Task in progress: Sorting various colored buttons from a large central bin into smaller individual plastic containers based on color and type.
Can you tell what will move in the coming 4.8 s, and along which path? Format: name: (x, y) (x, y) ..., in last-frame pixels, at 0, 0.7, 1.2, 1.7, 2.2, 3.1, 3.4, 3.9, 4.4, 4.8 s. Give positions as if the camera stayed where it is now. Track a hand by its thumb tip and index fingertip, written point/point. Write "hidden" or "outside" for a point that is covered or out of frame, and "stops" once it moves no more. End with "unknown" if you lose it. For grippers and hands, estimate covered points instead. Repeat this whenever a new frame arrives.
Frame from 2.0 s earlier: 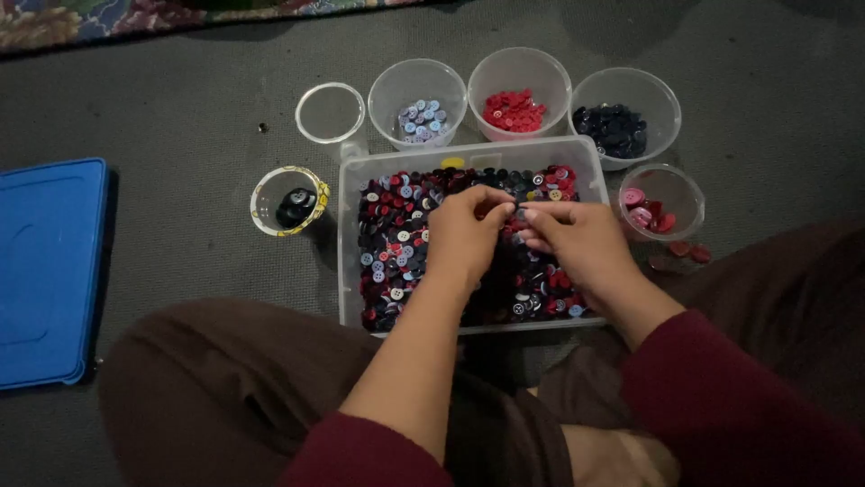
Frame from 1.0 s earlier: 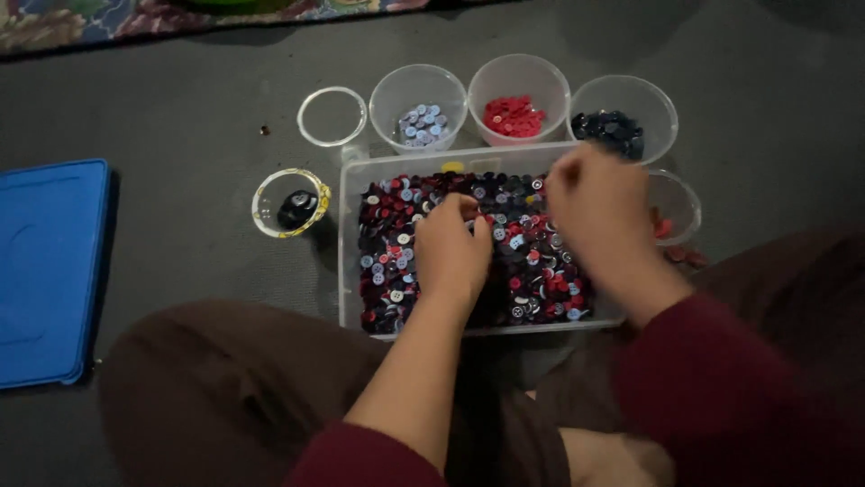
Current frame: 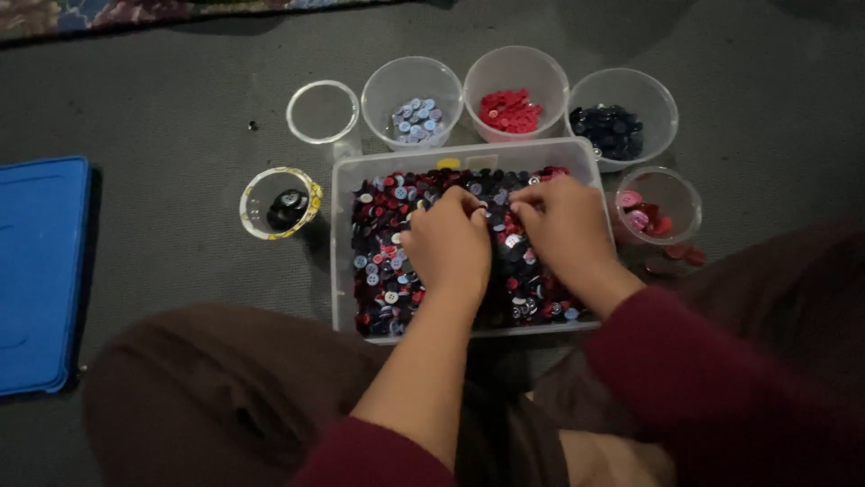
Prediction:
left hand: (481, 215)/(476, 214) (592, 118)/(576, 117) (465, 255)/(468, 234) (425, 301)/(383, 256) (476, 231)/(446, 190) (430, 300)/(431, 287) (420, 262)/(426, 246) (438, 256)/(425, 247) (495, 268)/(491, 258) (497, 271)/(493, 251)
right hand: (521, 211)/(517, 205) (590, 218)/(581, 229) (495, 264)/(495, 233) (529, 316)/(530, 293) (501, 245)/(501, 213) (528, 303)/(521, 287) (533, 302)/(519, 278) (531, 292)/(516, 268) (505, 276)/(500, 247) (513, 270)/(507, 247)

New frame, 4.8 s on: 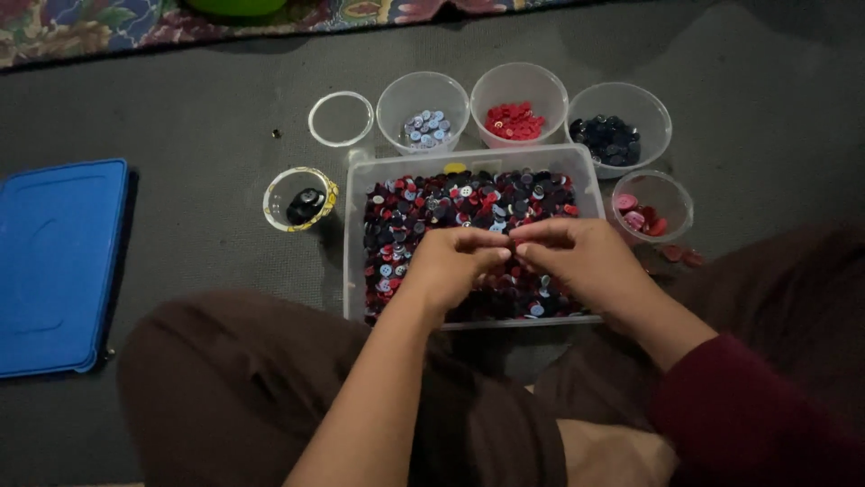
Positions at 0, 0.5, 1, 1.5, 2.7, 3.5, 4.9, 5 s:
left hand: (506, 260)/(503, 242) (511, 244)/(502, 234) (510, 234)/(505, 220) (506, 228)/(505, 218) (519, 216)/(509, 198) (485, 264)/(483, 243) (436, 240)/(431, 232) (437, 254)/(431, 245)
right hand: (521, 257)/(516, 237) (543, 214)/(542, 196) (542, 218)/(539, 195) (534, 230)/(536, 226) (536, 251)/(532, 233) (510, 252)/(497, 234) (534, 233)/(528, 212) (530, 236)/(522, 217)

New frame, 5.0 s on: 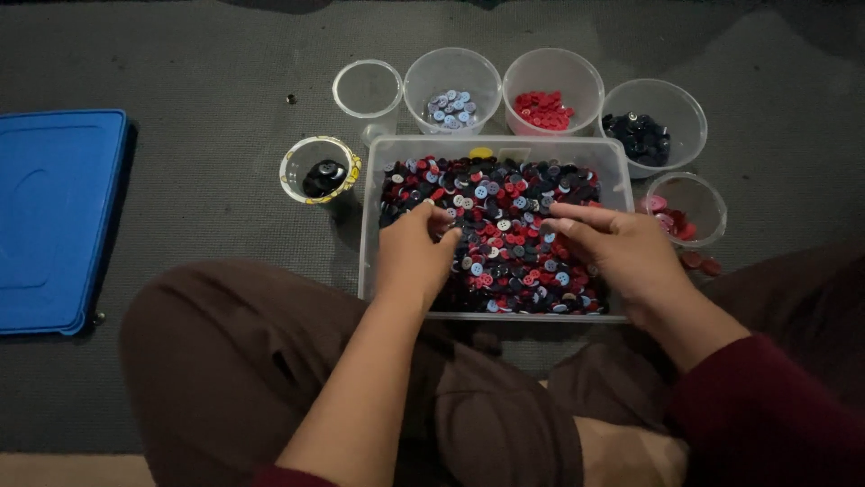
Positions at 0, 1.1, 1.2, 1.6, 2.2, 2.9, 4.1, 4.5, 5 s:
small dark button: hidden (486, 223) (503, 231) (513, 237) (598, 152) hidden hidden hidden hidden
left hand: (456, 238)/(449, 229) (480, 234)/(485, 230) (491, 240)/(497, 233) (505, 248)/(506, 247) (484, 254)/(480, 247) (464, 250)/(442, 228) (469, 237)/(471, 218) (436, 210)/(435, 188) (470, 248)/(469, 226)
right hand: (560, 226)/(551, 206) (533, 239)/(526, 218) (523, 245)/(515, 225) (523, 252)/(521, 233) (612, 156)/(606, 149) (533, 255)/(533, 215) (505, 248)/(514, 219) (549, 224)/(540, 210) (559, 244)/(545, 219)

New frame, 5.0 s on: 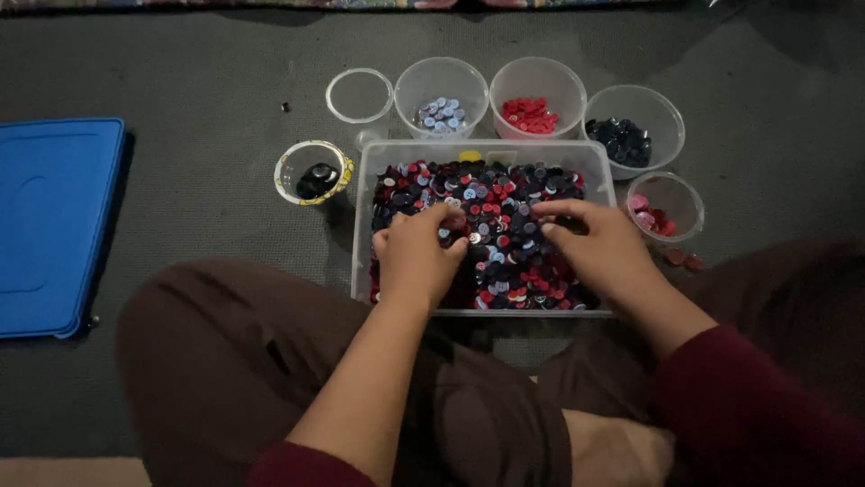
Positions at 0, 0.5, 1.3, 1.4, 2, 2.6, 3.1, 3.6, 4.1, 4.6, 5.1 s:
left hand: (463, 245)/(461, 223) (460, 233)/(453, 216) (463, 224)/(464, 207) (461, 222)/(460, 204) (461, 218)/(461, 214) (460, 225)/(462, 219) (471, 224)/(473, 212) (490, 213)/(485, 200) (487, 221)/(486, 217) (479, 242)/(480, 236) (493, 225)/(494, 217)
right hand: (548, 237)/(534, 213) (484, 215)/(480, 195) (488, 224)/(495, 199) (499, 227)/(501, 203) (513, 249)/(513, 234) (540, 195)/(537, 191) (578, 137)/(582, 113) (495, 209)/(488, 193) (631, 108)/(640, 88) (501, 286)/(497, 268) (518, 222)/(520, 220)

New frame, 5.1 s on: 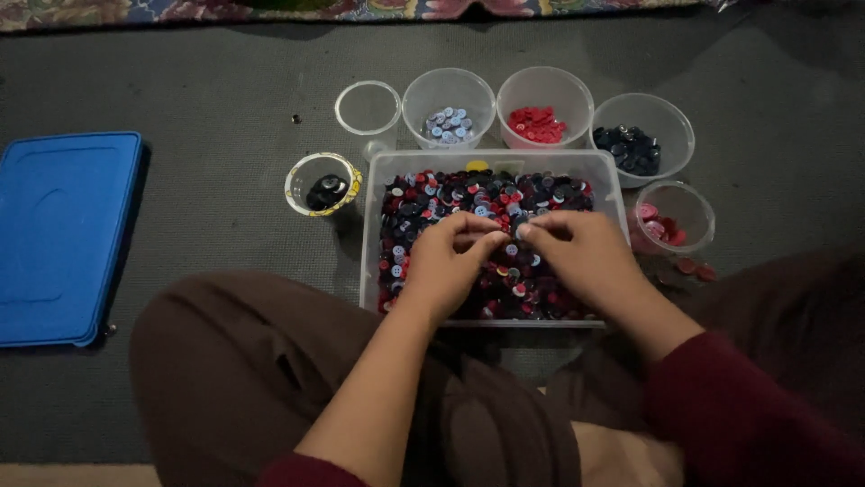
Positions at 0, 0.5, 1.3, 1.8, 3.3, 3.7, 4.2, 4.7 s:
left hand: (501, 238)/(502, 230) (499, 213)/(490, 208) (495, 227)/(490, 207) (478, 229)/(480, 220) (490, 296)/(469, 246) (465, 278)/(467, 254) (450, 238)/(457, 223) (424, 246)/(420, 210)
right hand: (526, 235)/(528, 233) (539, 220)/(533, 221) (563, 192)/(540, 194) (665, 103)/(665, 119) (534, 293)/(539, 271) (489, 292)/(497, 272) (547, 247)/(547, 225) (571, 275)/(558, 239)

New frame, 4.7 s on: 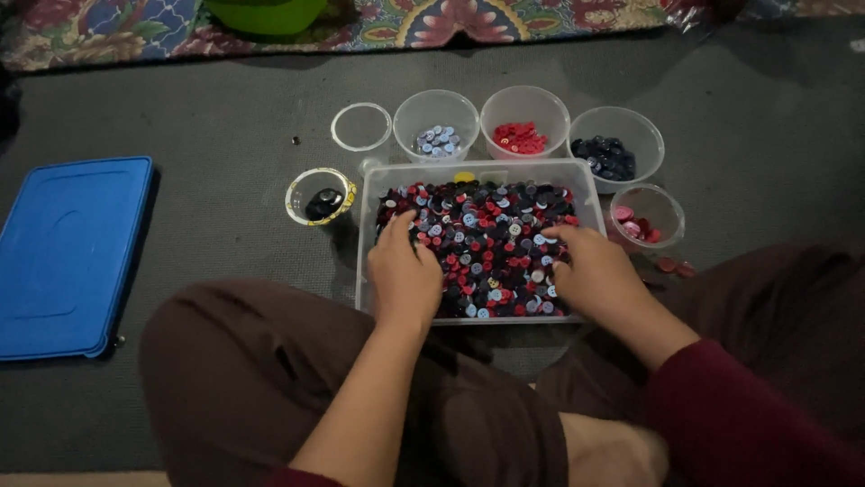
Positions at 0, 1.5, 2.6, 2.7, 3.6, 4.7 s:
handful of mixed buttons: hidden (482, 235) (485, 256) (482, 254) hidden hidden
left hand: (418, 246)/(414, 213) (495, 269)/(462, 232) (489, 278)/(450, 233) (489, 272)/(454, 238) (470, 224)/(467, 213) (497, 253)/(505, 241)
right hand: (558, 270)/(545, 238) (490, 253)/(483, 250) (495, 292)/(507, 255) (495, 292)/(504, 257) (508, 237)/(521, 231) (511, 260)/(510, 253)

